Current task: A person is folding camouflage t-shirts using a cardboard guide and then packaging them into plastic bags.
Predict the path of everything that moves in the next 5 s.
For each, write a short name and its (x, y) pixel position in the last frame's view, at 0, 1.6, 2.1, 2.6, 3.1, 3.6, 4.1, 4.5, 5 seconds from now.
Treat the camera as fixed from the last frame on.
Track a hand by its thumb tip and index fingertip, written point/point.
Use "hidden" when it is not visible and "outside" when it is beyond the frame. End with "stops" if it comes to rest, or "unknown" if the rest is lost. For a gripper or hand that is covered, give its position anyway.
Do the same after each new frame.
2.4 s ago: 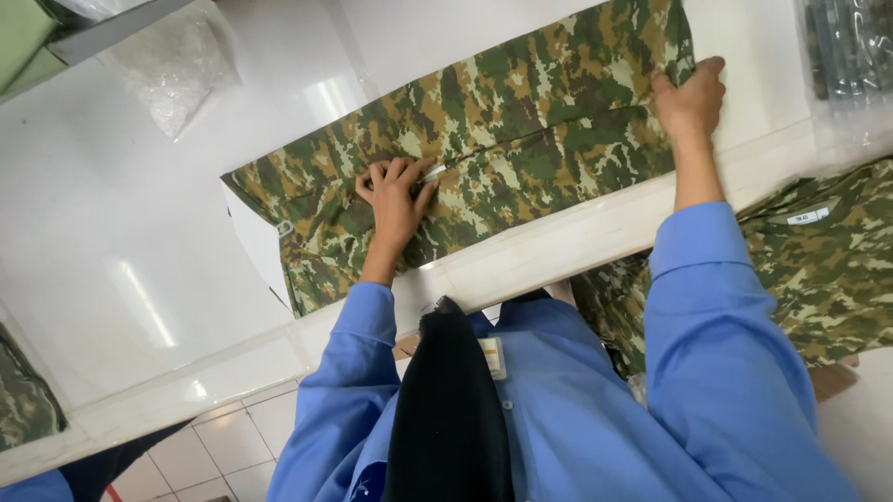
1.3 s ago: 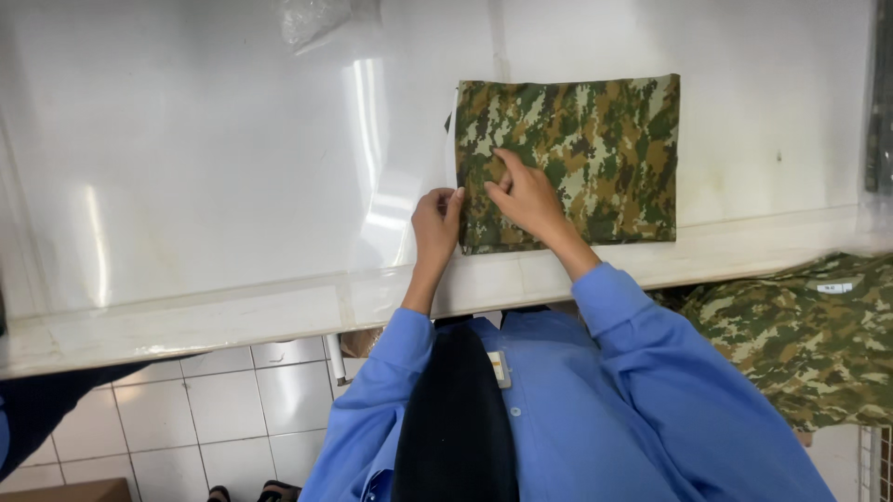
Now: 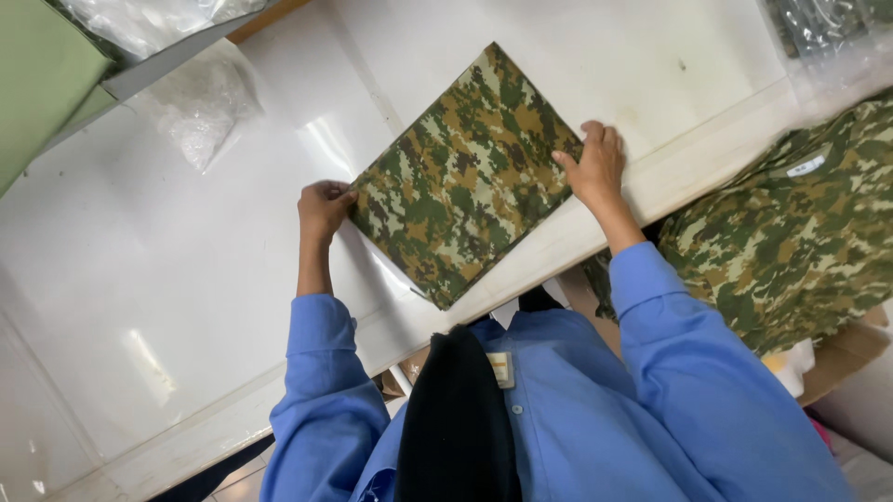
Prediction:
clear plastic bag with yellow emblem: hidden outside (542, 75) (493, 136) (368, 109) (386, 109) (416, 130) (423, 133) (406, 120)
right hand: (556, 156)/(580, 136) outside (503, 203)/(501, 206) (486, 274)/(461, 272) (466, 216)/(464, 214) (520, 154)/(533, 153) (514, 132)/(508, 142) (501, 142)/(511, 146) (512, 145)/(494, 151)

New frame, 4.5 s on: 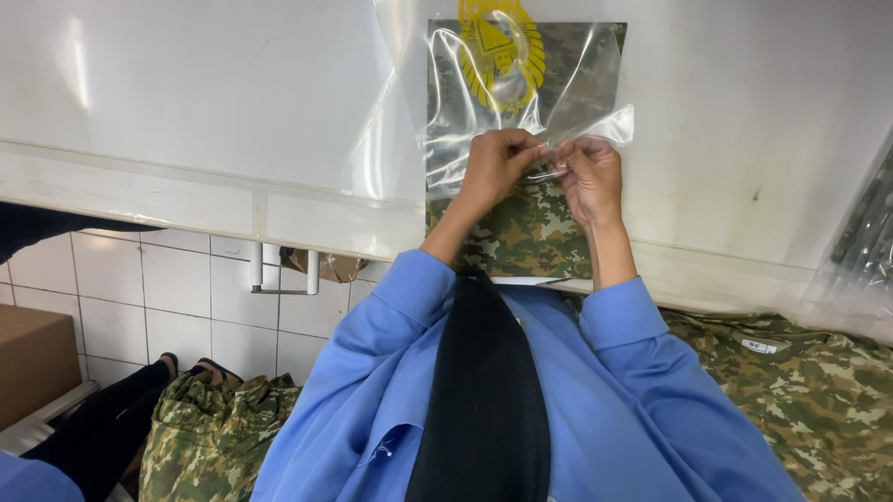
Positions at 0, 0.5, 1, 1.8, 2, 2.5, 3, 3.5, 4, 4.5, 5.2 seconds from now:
camouflage t-shirt: (519, 151) (519, 151) (519, 151) (519, 151) (519, 151) (529, 168) (527, 162) (518, 157) (518, 157) (534, 145) (594, 110)
clear plastic bag with yellow emblem: (505, 77) (508, 57) (465, 49) outside outside outside outside outside (534, 33) (535, 146) (596, 111)
left hand: (553, 158)/(548, 154) (547, 78)/(554, 79) (482, 216)/(463, 183) (428, 21)/outside (445, 44)/(428, 5) (566, 58)/(588, 1) (649, 42)/(651, 38) (554, 93)/(563, 80) (412, 182)/(405, 185) (459, 270)/(449, 273) (614, 247)/(622, 236)
right hand: (564, 144)/(569, 155) (573, 156)/(554, 149) (562, 196)/(567, 159) outside (523, 1)/outside (608, 118)/(640, 106) (620, 100)/(611, 99) (632, 103)/(634, 100) (593, 199)/(590, 191) (591, 287)/(600, 282) (610, 255)/(616, 245)

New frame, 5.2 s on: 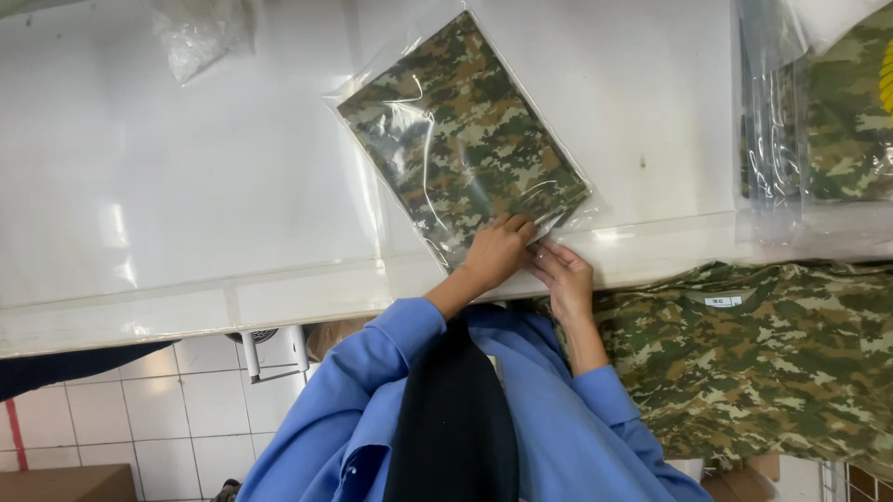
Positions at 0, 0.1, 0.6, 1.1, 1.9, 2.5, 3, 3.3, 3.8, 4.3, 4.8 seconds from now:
camouflage t-shirt: (463, 146) (456, 142) (425, 132) (399, 152) (451, 200) outside outside outside stops
clear plastic bag with yellow emblem: (463, 146) (456, 142) (429, 139) (402, 160) (454, 209) outside outside outside stops
camouflage t-shirt: (739, 363) (739, 363) (739, 363) (739, 363) (739, 363) (739, 363) (739, 363) (739, 363) (778, 403) (767, 469) outside
left hand: (532, 251)/(533, 239) (542, 249)/(534, 232) (538, 227)/(540, 223) (410, 195)/(407, 180) (412, 269)/(419, 223) (769, 251)/(741, 220) (814, 95)/(799, 63) (814, 98)/(758, 96) (610, 325)/(595, 307) (594, 339)/(596, 334) (497, 337)/(505, 340)
right hand: (538, 259)/(542, 250) (540, 249)/(544, 235) (535, 220)/(532, 197) (509, 170)/(524, 163) (507, 318)/(508, 301) outside (783, 384)/(781, 377) (813, 399)/(820, 399) (890, 331)/outside outside outside

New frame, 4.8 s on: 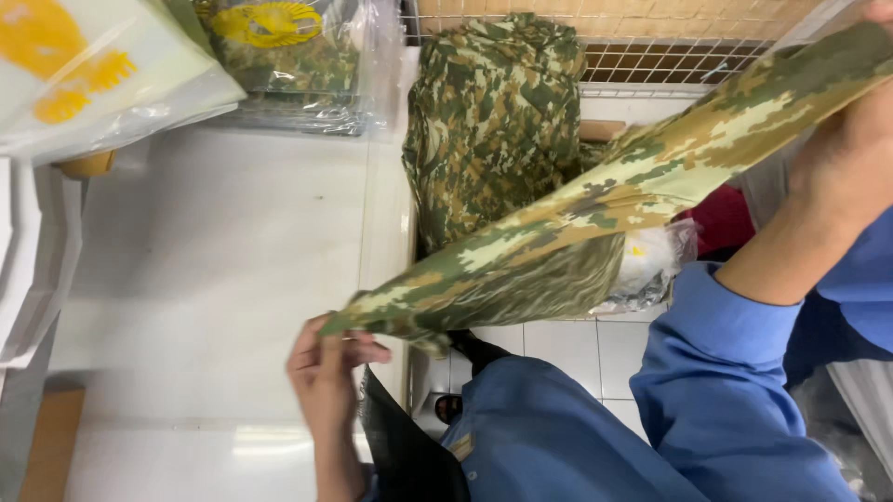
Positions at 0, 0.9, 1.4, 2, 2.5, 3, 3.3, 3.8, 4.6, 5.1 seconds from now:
camouflage t-shirt: (572, 230) (213, 254) (251, 283) (295, 317) (307, 324) (307, 348) (318, 353) (314, 359) stops
white cardboard sheet: outside outside outside outside outside outside outside outside outside (283, 400)
right hand: outside/(860, 36) (343, 254)/(335, 251) unknown

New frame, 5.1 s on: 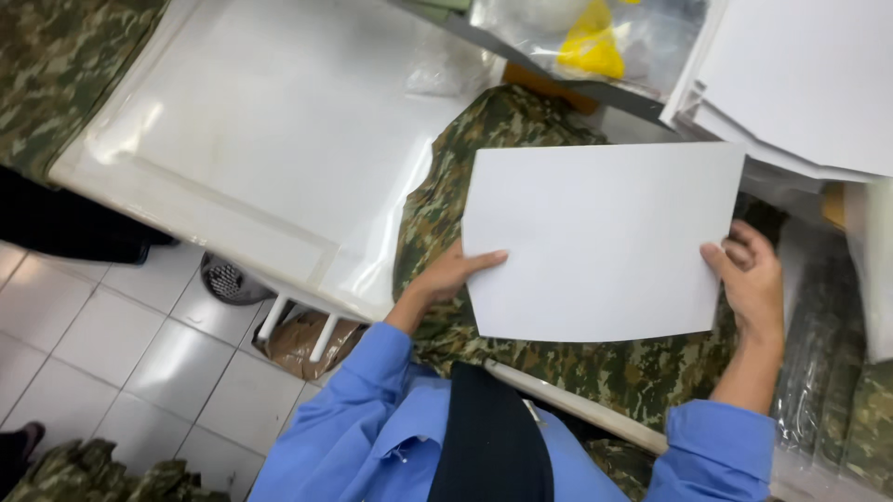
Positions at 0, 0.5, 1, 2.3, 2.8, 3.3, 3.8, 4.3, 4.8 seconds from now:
camouflage t-shirt: (558, 356) (558, 356) (591, 251) (646, 256) (645, 258) (636, 238) (610, 252) (604, 246) (609, 266)
white cardboard sheet: (600, 241) (519, 217) (500, 209) (507, 196) (496, 197) (487, 199) (448, 155) stops
left hand: (517, 258)/(506, 241) (424, 220)/(427, 222) (420, 238)/(412, 229) (433, 234)/(417, 236) (416, 218)/(408, 231) (410, 223)/(401, 231) (486, 184)/(481, 182) (566, 117)/(560, 105) (456, 223)/(453, 205)
right hand: (707, 256)/(736, 229) (604, 271)/(612, 265) (596, 252)/(608, 253) (600, 353)/(620, 331) (735, 413)/(743, 412) (752, 368)/(749, 372) (754, 374)/(753, 387) (764, 234)/(766, 227) (731, 334)/(754, 332)

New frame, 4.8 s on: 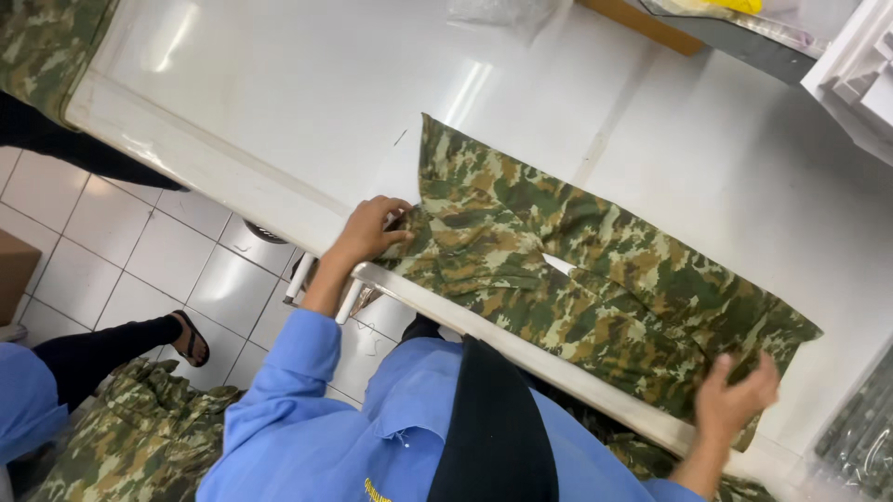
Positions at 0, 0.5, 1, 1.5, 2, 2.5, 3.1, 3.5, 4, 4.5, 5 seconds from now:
camouflage t-shirt: (593, 286) (586, 283) (557, 281) (558, 278) (581, 266) (532, 231) (546, 250) (549, 245) (542, 249) (554, 246) (559, 257)
small clear plastic clip: hidden hidden hidden hidden hidden hidden hidden outside (416, 166) stops
left hand: (417, 243)/(416, 217) (438, 220)/(431, 215) (429, 223)/(427, 227) (427, 223)/(428, 228) (437, 184)/(439, 182) (437, 190)/(436, 191) (436, 190)/(437, 189) (430, 178)/(432, 178) (425, 186)/(409, 167) (427, 182)/(412, 172) (437, 157)/(430, 124)
right hand: (731, 366)/(765, 361) (505, 240)/(507, 238) (467, 259)/(471, 261) (443, 230)/(443, 225) (442, 224)/(441, 205) outside outside outside (427, 164)/(423, 168) (446, 166)/(427, 178) (697, 326)/(719, 311)

